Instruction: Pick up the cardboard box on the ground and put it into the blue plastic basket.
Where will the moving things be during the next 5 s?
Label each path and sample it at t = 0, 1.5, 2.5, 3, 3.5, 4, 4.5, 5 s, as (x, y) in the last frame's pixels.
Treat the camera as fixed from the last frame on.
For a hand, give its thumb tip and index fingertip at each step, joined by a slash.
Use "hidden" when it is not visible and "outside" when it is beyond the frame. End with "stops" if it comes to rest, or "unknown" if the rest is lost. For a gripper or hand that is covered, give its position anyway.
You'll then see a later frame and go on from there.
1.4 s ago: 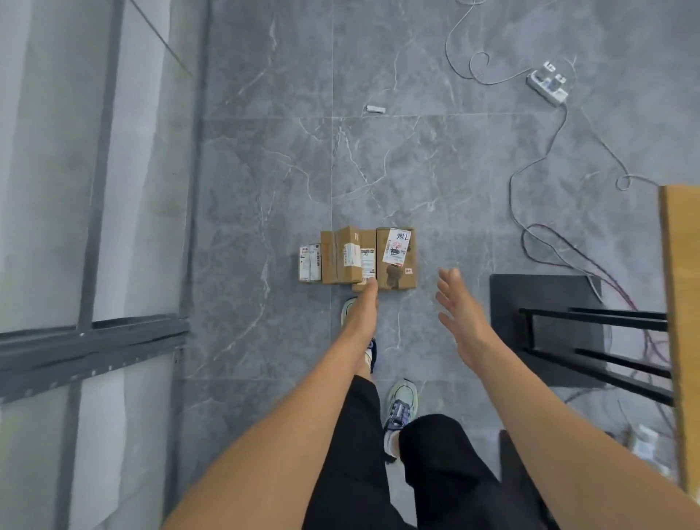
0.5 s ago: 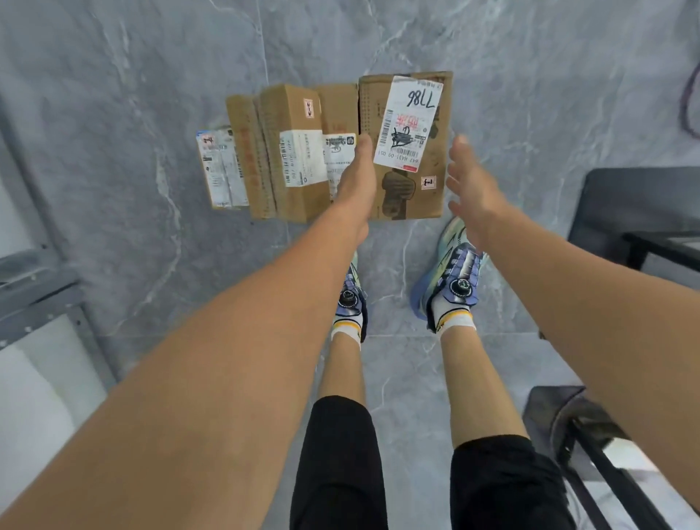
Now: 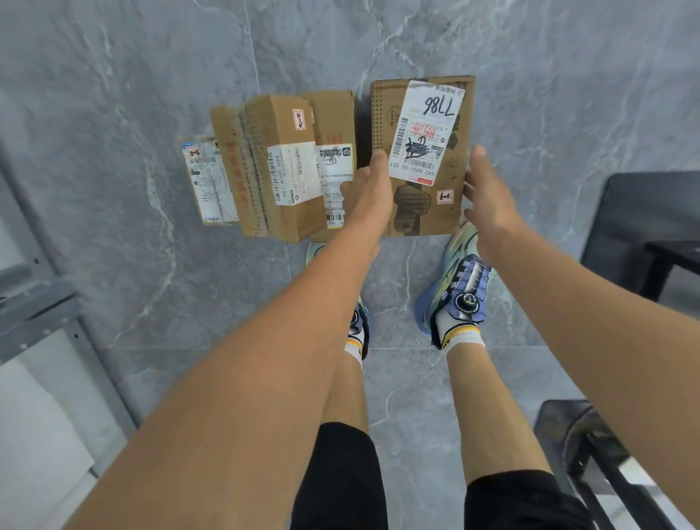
cardboard box with white label marked 7786: (421, 156) hidden hidden hidden hidden hidden outside outside

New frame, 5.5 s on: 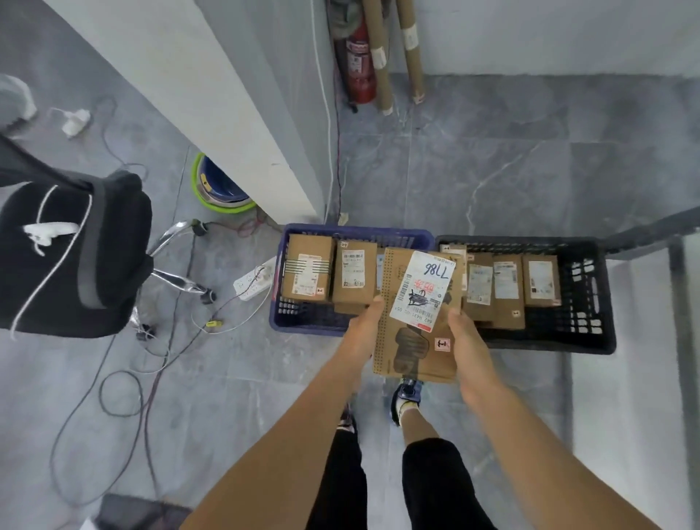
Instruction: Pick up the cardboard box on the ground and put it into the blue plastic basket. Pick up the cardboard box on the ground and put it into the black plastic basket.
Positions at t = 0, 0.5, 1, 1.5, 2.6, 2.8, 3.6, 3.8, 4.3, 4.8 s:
cardboard box with white label marked 7786: (420, 315) (400, 281) (396, 265) (397, 267) (438, 282) (438, 282) hidden hidden hidden hidden
left hand: (381, 298)/(389, 311) (378, 270)/(378, 286) (383, 261)/(385, 273) (384, 260)/(385, 270) unknown
right hand: (455, 305)/(440, 308) (423, 277)/(416, 282) (416, 261)/(414, 267) (418, 262)/(421, 266) unknown

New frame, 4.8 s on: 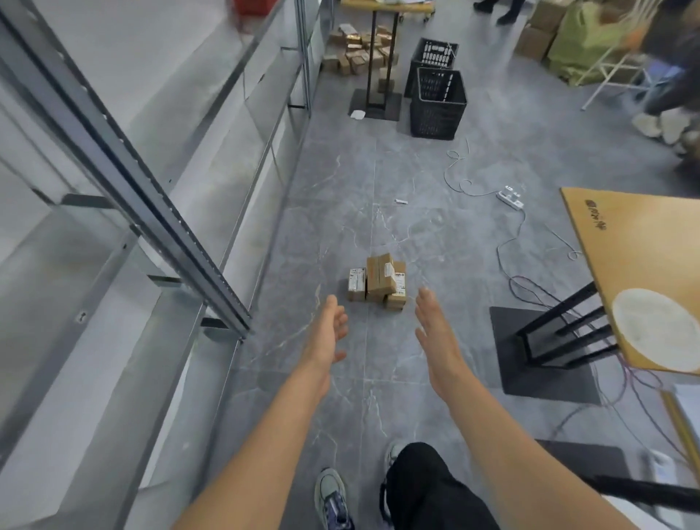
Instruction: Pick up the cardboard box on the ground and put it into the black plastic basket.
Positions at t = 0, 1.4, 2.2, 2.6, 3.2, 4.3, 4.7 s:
cardboard box with taped center seam: (380, 274) (380, 274) (383, 242) (375, 164) (276, 88) hidden hidden
left hand: (332, 298)/(346, 308) (372, 252)/(369, 264) (366, 239)/(377, 243) (359, 164)/(374, 162) (252, 94)/(272, 86) unknown
right hand: (428, 290)/(423, 285) (401, 252)/(395, 259) (398, 234)/(388, 242) (395, 157)/(382, 164) (307, 52)/(274, 77) unknown

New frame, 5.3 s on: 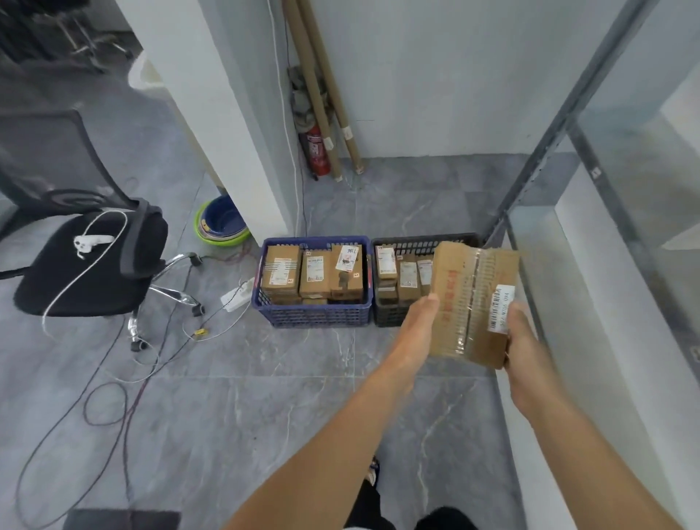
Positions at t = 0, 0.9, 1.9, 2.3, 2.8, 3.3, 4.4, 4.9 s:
cardboard box with taped center seam: (472, 304) (447, 241) (409, 251) (409, 255) (410, 250) (433, 207) hidden hidden
left hand: (429, 294)/(443, 301) (429, 236)/(437, 246) (406, 246)/(405, 260) (404, 257)/(403, 264) (404, 251)/(405, 258) (432, 169)/(424, 186) outside unknown
right hand: (515, 301)/(487, 306) (465, 241)/(454, 247) (421, 251)/(417, 255) (418, 251)/(420, 259) (423, 244)/(413, 254) (472, 184)/(464, 191) outside unknown

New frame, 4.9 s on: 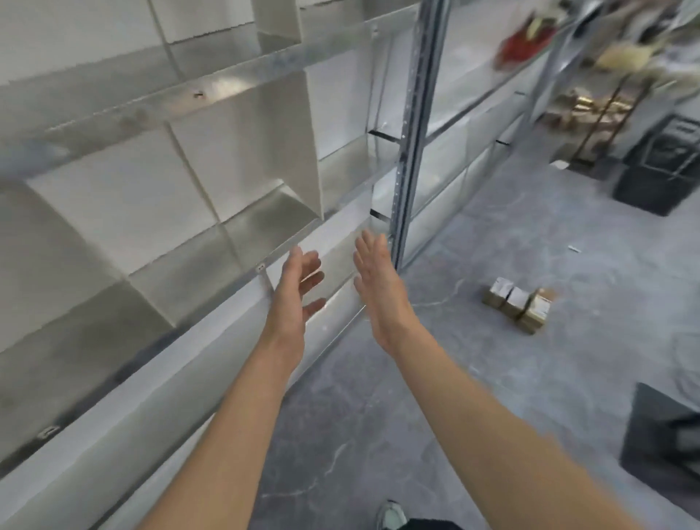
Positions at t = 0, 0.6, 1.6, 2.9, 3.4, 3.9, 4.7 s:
narrow cardboard box with yellow-bordered label: (537, 309) (537, 309) (537, 309) (537, 309) (542, 297) (579, 206) (594, 71)
left hand: (296, 248)/(323, 253) (475, 209)/(485, 224) (576, 215)/(568, 233) (539, 283)/(535, 294) (542, 278)/(540, 292) (573, 192)/(585, 198) (604, 66)/(619, 57)
right hand: (373, 230)/(360, 231) (524, 219)/(509, 223) (621, 222)/(606, 235) (559, 294)/(550, 306) (558, 291)/(541, 292) (597, 199)/(579, 202) (615, 65)/(589, 69)

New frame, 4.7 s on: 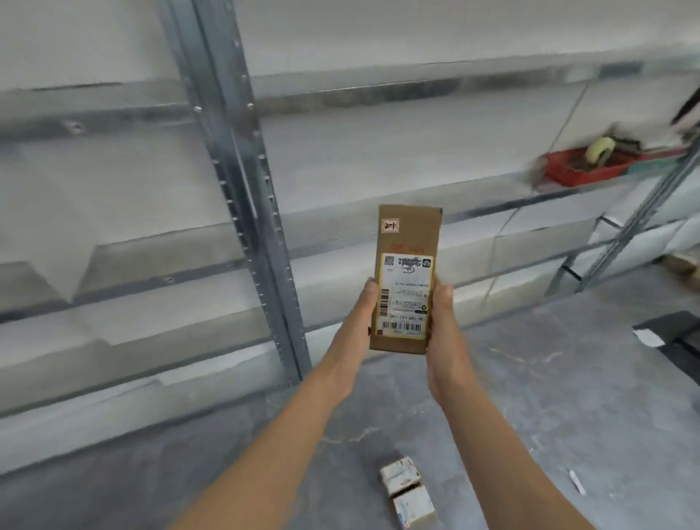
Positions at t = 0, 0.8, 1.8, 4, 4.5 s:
narrow cardboard box with yellow-bordered label: (406, 279) outside outside outside outside
left hand: (376, 281)/(414, 279) outside outside outside outside
right hand: (443, 285)/(409, 271) outside outside outside outside

